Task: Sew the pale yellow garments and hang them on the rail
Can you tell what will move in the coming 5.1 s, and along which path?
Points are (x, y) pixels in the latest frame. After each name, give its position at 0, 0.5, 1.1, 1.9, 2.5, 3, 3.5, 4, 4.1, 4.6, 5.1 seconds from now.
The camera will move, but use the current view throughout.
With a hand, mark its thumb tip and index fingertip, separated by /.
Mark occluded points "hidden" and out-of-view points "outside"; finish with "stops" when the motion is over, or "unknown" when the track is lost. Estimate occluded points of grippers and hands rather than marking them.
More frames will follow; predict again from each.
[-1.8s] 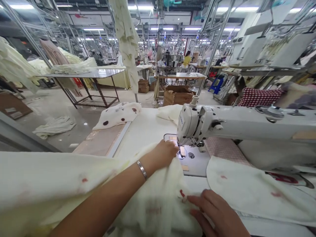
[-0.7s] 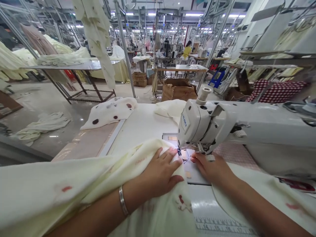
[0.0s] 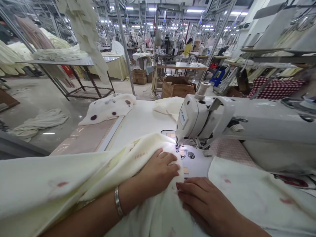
pale yellow printed garment: (126, 174) (128, 174) (127, 173) (79, 187) (117, 154) (123, 162) (124, 164) (122, 156) (124, 156) (124, 160) (125, 159)
left hand: (178, 174)/(180, 172) (178, 155)/(177, 157) (176, 149)/(174, 155) (133, 199)/(141, 177) (171, 129)/(174, 122) (163, 175)/(166, 174) (174, 186)/(179, 180) (173, 147)/(172, 139) (177, 154)/(173, 146) (172, 163)/(172, 161) (175, 166)/(173, 163)
right hand: (186, 202)/(177, 197) (183, 178)/(176, 174) (183, 173)/(174, 166) unknown

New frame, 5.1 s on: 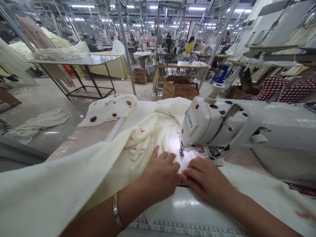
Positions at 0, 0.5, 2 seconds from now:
pale yellow printed garment: (126, 165) (125, 163) (128, 156)
left hand: (180, 173)/(177, 170) (179, 160)/(179, 157) (179, 153)/(176, 155)
right hand: (186, 177)/(185, 177) (184, 171)/(182, 167) (196, 158)/(193, 157)

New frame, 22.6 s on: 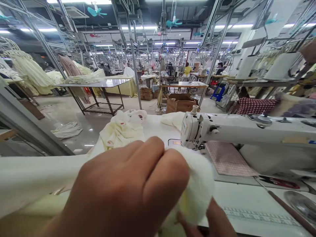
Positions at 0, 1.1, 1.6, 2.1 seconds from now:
pale yellow printed garment: (116, 145) (143, 177) (129, 189) (118, 211)
left hand: (181, 171)/(177, 173) (158, 133)/(159, 135) (141, 131)/(141, 133) (171, 137)/(169, 140)

